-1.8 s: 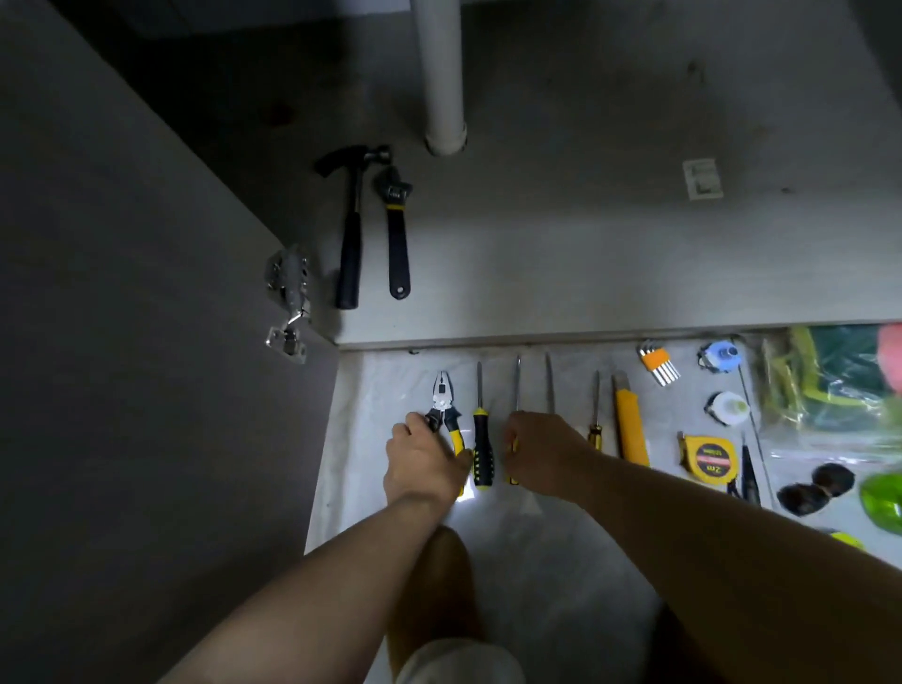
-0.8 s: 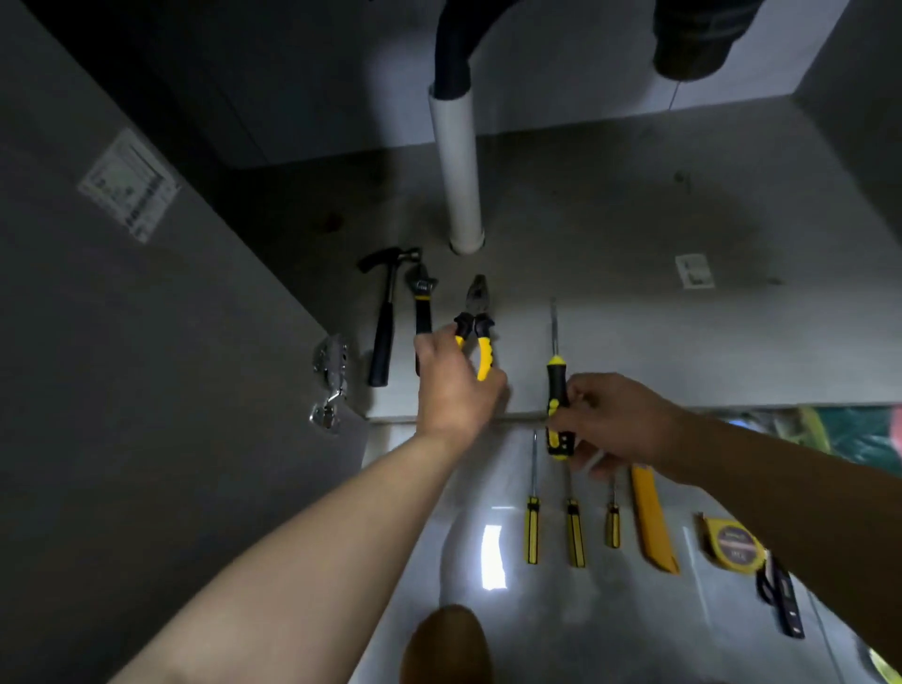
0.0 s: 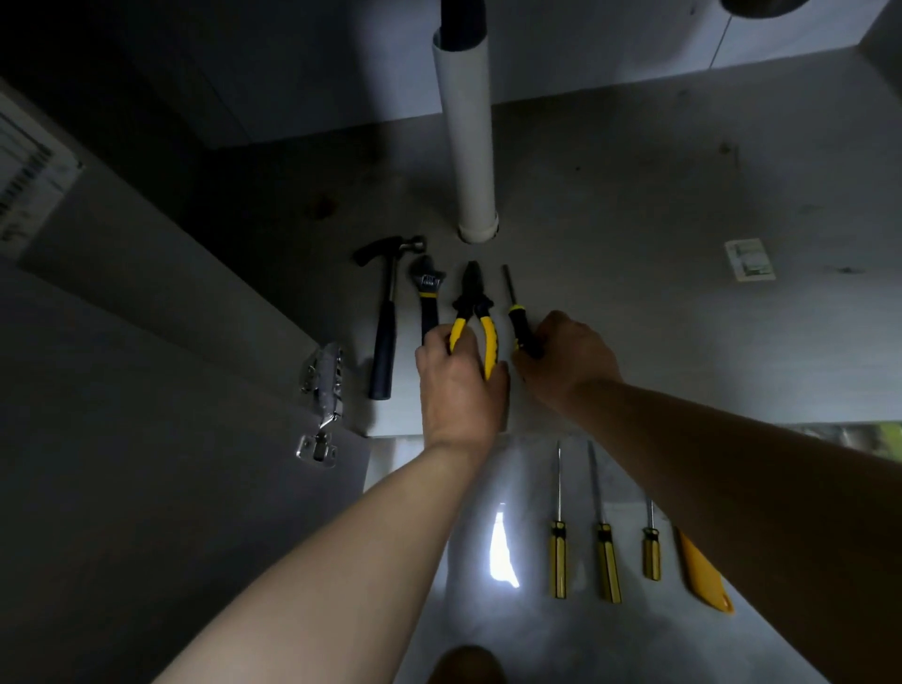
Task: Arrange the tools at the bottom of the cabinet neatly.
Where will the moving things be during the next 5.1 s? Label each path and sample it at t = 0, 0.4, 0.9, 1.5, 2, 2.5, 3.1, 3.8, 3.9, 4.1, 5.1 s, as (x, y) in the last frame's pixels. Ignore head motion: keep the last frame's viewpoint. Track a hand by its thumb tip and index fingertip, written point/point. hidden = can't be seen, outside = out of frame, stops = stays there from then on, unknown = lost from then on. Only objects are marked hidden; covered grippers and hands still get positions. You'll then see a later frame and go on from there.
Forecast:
yellow-handled pliers: (474, 309) (472, 310) (472, 310) (472, 310) (471, 306) (451, 310) stops
black adjustable wrench: (428, 303) (431, 309) (416, 304) (416, 306) (415, 321) stops
screwdriver with black dotted grip: (520, 322) (517, 322) (516, 321) (520, 325) (515, 320) (494, 321) stops
long yellow striped screwdriver: (558, 526) (558, 526) (558, 526) (558, 526) (558, 526) (558, 526) (561, 536) (568, 572) (585, 566) (600, 412) (549, 324)
long yellow striped screwdriver: (603, 529) (603, 529) (603, 529) (603, 529) (603, 529) (603, 529) (605, 539) (600, 572) (625, 569) (650, 448) (585, 331)
left hand: (499, 364)/(477, 342) (431, 337)/(427, 313) (425, 337)/(420, 329) (410, 340)/(416, 325) (489, 355)/(472, 321) (472, 355)/(452, 361) (572, 553)/(554, 525) (560, 623)/(566, 576) (568, 620)/(580, 573) (596, 458)/(595, 418) (549, 384)/(561, 336)
right hand: (519, 349)/(540, 340) (520, 366)/(525, 321) (515, 405)/(508, 341) (540, 384)/(515, 339) (526, 370)/(507, 340) (502, 373)/(483, 344) (603, 542)/(615, 534) (623, 609)/(642, 626) (645, 608)/(663, 621) (658, 485)/(672, 496) (586, 382)/(590, 332)

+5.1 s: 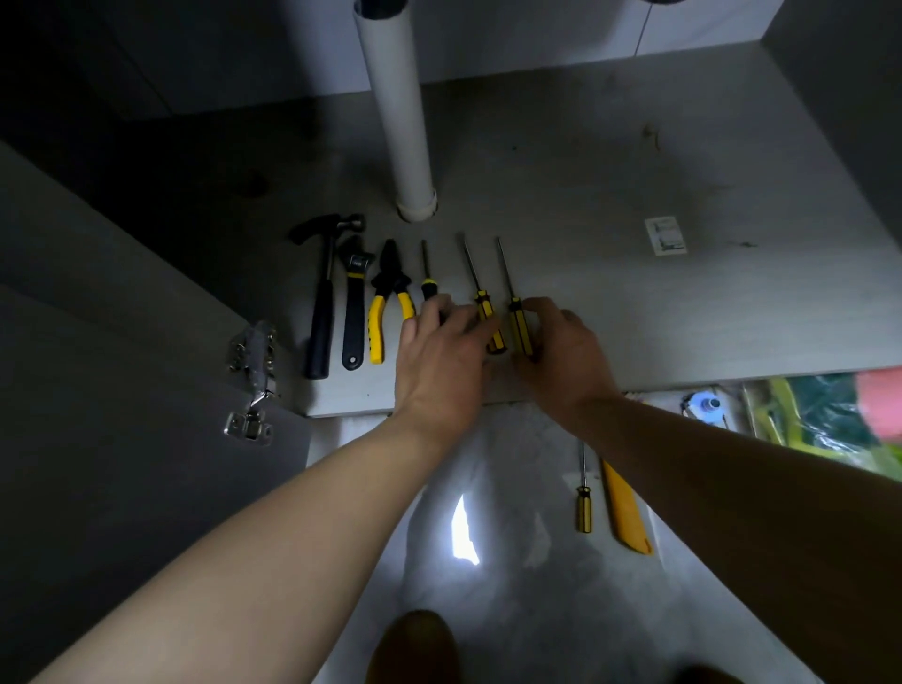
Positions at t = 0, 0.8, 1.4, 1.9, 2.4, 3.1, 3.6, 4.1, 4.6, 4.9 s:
long yellow striped screwdriver: (481, 296) (477, 286) (454, 292) stops
long yellow striped screwdriver: (514, 302) (491, 291) (475, 293) stops
small yellow screwdriver: (584, 489) (584, 489) (584, 489) (584, 489) (587, 482) (523, 351) (507, 297) (500, 292) stops
yellow utility knife: (624, 508) (624, 508) (624, 508) (624, 508) (630, 490) (593, 484) (586, 328) (525, 286) stops
left hand: (485, 356)/(495, 309) (466, 330)/(482, 285) (459, 349)/(459, 302) (516, 382)/(511, 362) (582, 535)/(594, 496) (528, 410)/(529, 378) (514, 329)/(518, 303) (490, 332)/(504, 307) (492, 340)/(503, 307) (620, 412)/(637, 397)
right hand: (518, 352)/(522, 304) (481, 336)/(489, 301) (479, 332)/(471, 305) (544, 386)/(537, 383) (624, 534)/(602, 474) (589, 491)/(563, 476) (582, 342)/(566, 315) (520, 315)/(521, 278) (546, 322)/(545, 289) (697, 415)/(709, 427)

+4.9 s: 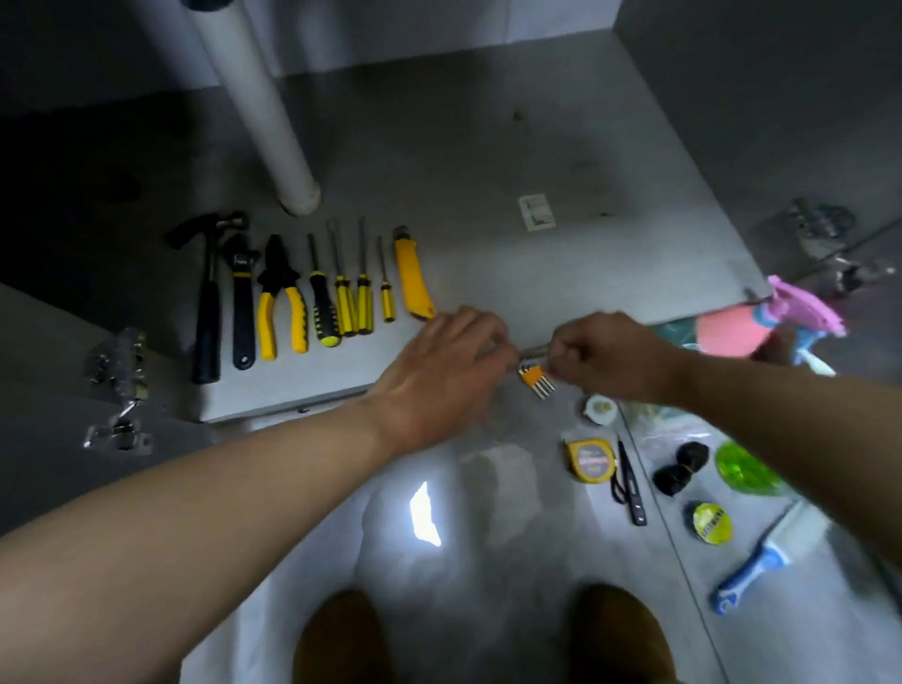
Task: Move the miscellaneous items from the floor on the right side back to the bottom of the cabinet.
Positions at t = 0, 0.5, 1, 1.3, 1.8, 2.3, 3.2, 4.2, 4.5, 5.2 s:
hex key set in orange holder: (534, 378) (544, 378) (505, 411) (482, 430) (463, 308) (376, 202) (395, 202) stops
yellow tape measure: (592, 460) (579, 459) (576, 471) (560, 447) (518, 273) (449, 207) stops
blue plastic faucet adapter: (585, 362) (585, 362) (585, 362) (585, 362) (585, 362) (585, 362) (585, 362) (566, 407) (560, 422) (478, 310)
white plastic faucet adapter: (600, 409) (600, 409) (600, 409) (600, 409) (600, 409) (600, 409) (600, 409) (621, 441) (600, 433) (457, 248)
left hand: (489, 374)/(504, 359) (503, 426)/(554, 377) (492, 407)/(518, 393) (482, 430)/(476, 412) (466, 285)/(469, 287) (378, 211)/(386, 201) (508, 257)/(529, 241) (567, 388)/(575, 389) (557, 421)/(552, 412) (473, 308)/(472, 300)
right hand: (556, 368)/(564, 376) (598, 478)/(572, 433) (569, 497)/(573, 440) (546, 462)/(551, 417) (503, 289)/(518, 262) (459, 218)/(448, 186) (609, 313)/(607, 306) (620, 447)/(622, 437) (604, 431)/(618, 431) (470, 238)/(460, 228)

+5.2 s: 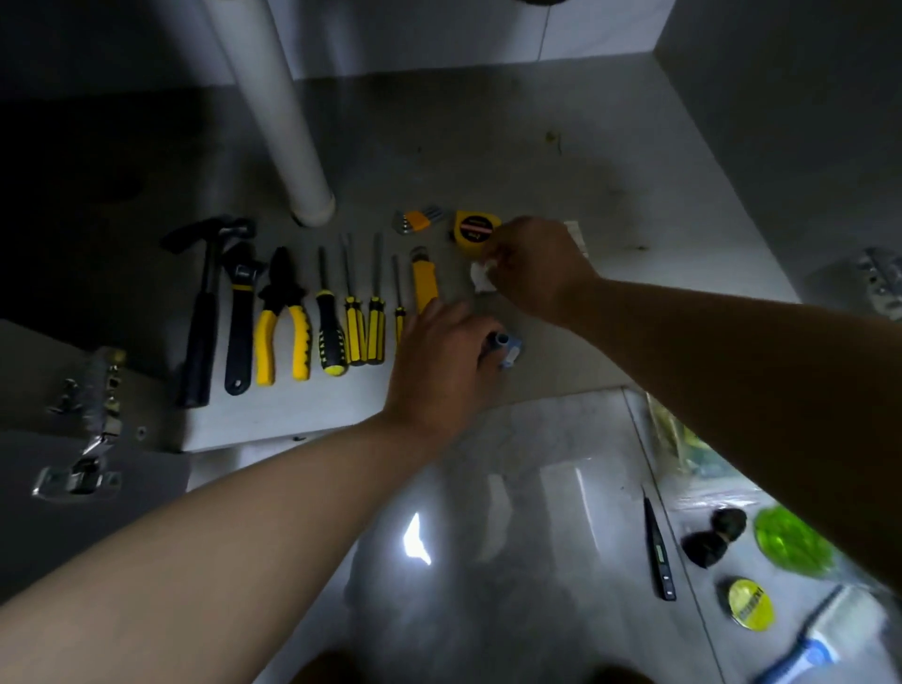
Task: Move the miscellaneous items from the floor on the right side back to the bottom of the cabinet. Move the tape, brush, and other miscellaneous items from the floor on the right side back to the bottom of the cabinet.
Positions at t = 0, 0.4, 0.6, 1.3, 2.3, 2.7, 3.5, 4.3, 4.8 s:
blue plastic faucet adapter: (503, 347) (490, 328) stops
black voltage tester pen: (658, 547) (658, 547) (658, 547) (645, 539) (538, 305) (544, 317) stops
black bundled strap: (715, 536) (715, 536) (715, 536) (715, 536) (715, 536) (715, 536) (733, 540) (619, 393) (523, 258)
electrical tape roll with yellow label: (750, 604) (750, 604) (750, 604) (750, 604) (750, 604) (750, 604) (741, 604) (724, 512) (607, 318)
left hand: (499, 346)/(498, 336) (489, 323)/(488, 305) (488, 327)/(483, 310) (592, 520)/(602, 524) (488, 416)/(505, 377) (569, 447)/(556, 417) (685, 601)/(749, 560) (606, 398)/(629, 376) (516, 269)/(517, 264)
right hand: (500, 266)/(488, 254) (557, 262)/(538, 251) (622, 340)/(604, 339) (655, 569)/(661, 563) (543, 330)/(557, 329) (741, 504)/(740, 512) (752, 640)/(744, 577) (713, 545)/(712, 488) (600, 341)/(597, 303)

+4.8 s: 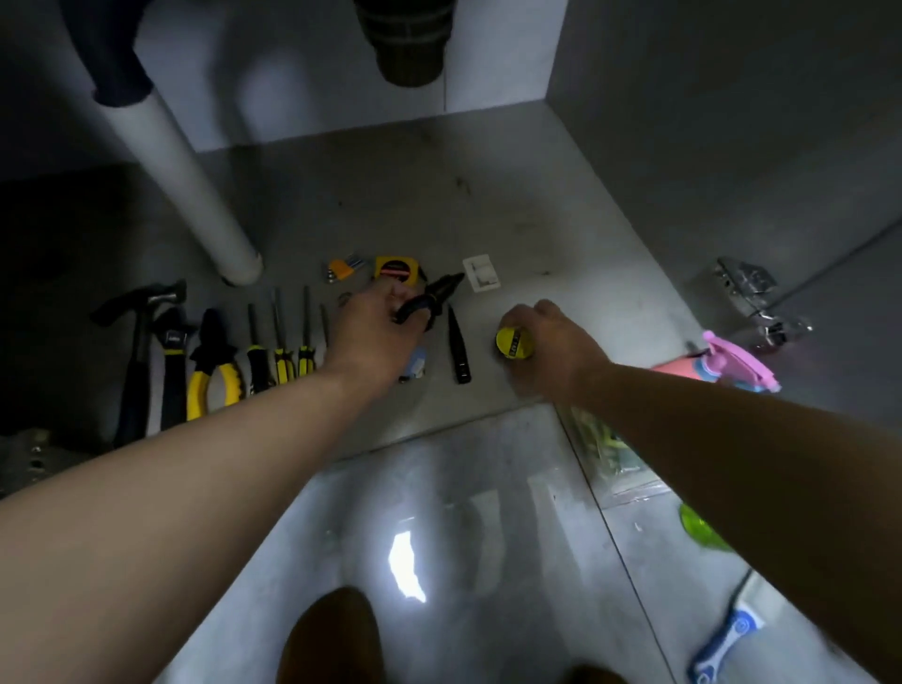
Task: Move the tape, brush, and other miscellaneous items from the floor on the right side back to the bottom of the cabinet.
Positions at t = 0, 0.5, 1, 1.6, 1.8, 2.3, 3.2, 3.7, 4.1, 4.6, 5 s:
black voltage tester pen: (458, 346) (458, 346) (457, 329) (442, 334) hidden hidden (456, 352) stops
black bundled strap: (430, 298) (474, 288) (502, 266) (503, 280) (501, 280) (471, 268) (469, 271) (469, 271) (469, 271) (469, 271) (483, 274)
electrical tape roll with yellow label: (513, 341) (509, 345) (509, 345) (510, 345) (510, 345) (499, 332) (479, 339) stops
blue and white scrub brush: (740, 623) (740, 623) (740, 623) (740, 623) (740, 623) (740, 623) (763, 623) (719, 621) (636, 570) (537, 358) (541, 294)
left hand: (424, 308)/(422, 304) (449, 316)/(451, 296) (458, 373)/(470, 348) (453, 368)/(457, 338) (475, 374)/(494, 333) (485, 383)/(502, 322) (577, 514)/(603, 499) (557, 542)/(571, 527) (629, 524)/(590, 476) (516, 336)/(522, 329) (458, 305)/(474, 266)
right hand: (512, 362)/(506, 328) (493, 275)/(492, 274) (505, 279)/(524, 255) (521, 327)/(515, 289) (520, 326)/(510, 293) (509, 311)/(489, 279) (690, 604)/(676, 589) (670, 659)/(680, 653) (642, 650)/(630, 633) (574, 416)/(570, 407) (543, 333)/(558, 324)

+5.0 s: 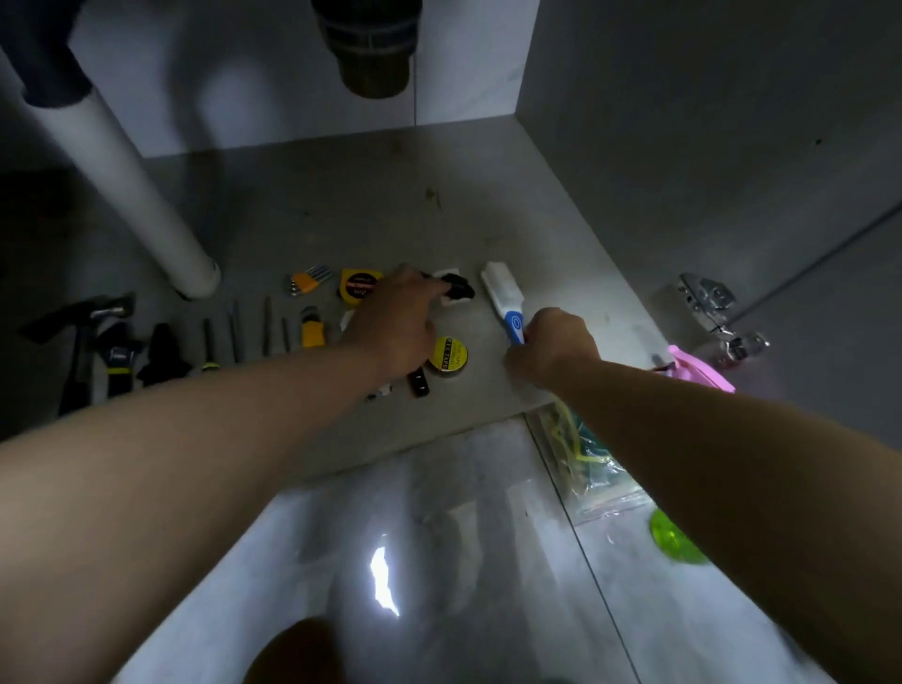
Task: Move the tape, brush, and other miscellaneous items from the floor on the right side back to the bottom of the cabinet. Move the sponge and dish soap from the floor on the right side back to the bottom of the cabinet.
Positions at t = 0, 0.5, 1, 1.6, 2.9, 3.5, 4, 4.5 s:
black bundled strap: (451, 288) (450, 292) (438, 302) (449, 294) stops
blue and white scrub brush: (509, 309) (483, 308) (476, 309) (516, 362) stops
plastic bag of green and yellow sponges: (589, 463) (589, 463) (589, 463) (595, 438) (603, 393) (589, 243) (602, 232) (599, 231)
left hand: (425, 319)/(441, 279) (422, 324)/(446, 278) (406, 320)/(435, 296) (479, 350)/(497, 319) (627, 372)/(570, 353) (599, 235)/(584, 245) (593, 220)/(589, 215) (599, 226)/(609, 216)
right hand: (511, 348)/(527, 338) (480, 349)/(494, 332) (479, 344)/(490, 329) (612, 476)/(618, 509) (641, 442)/(606, 432) (632, 299)/(606, 317) (637, 283)/(616, 270) (638, 308)/(617, 317)

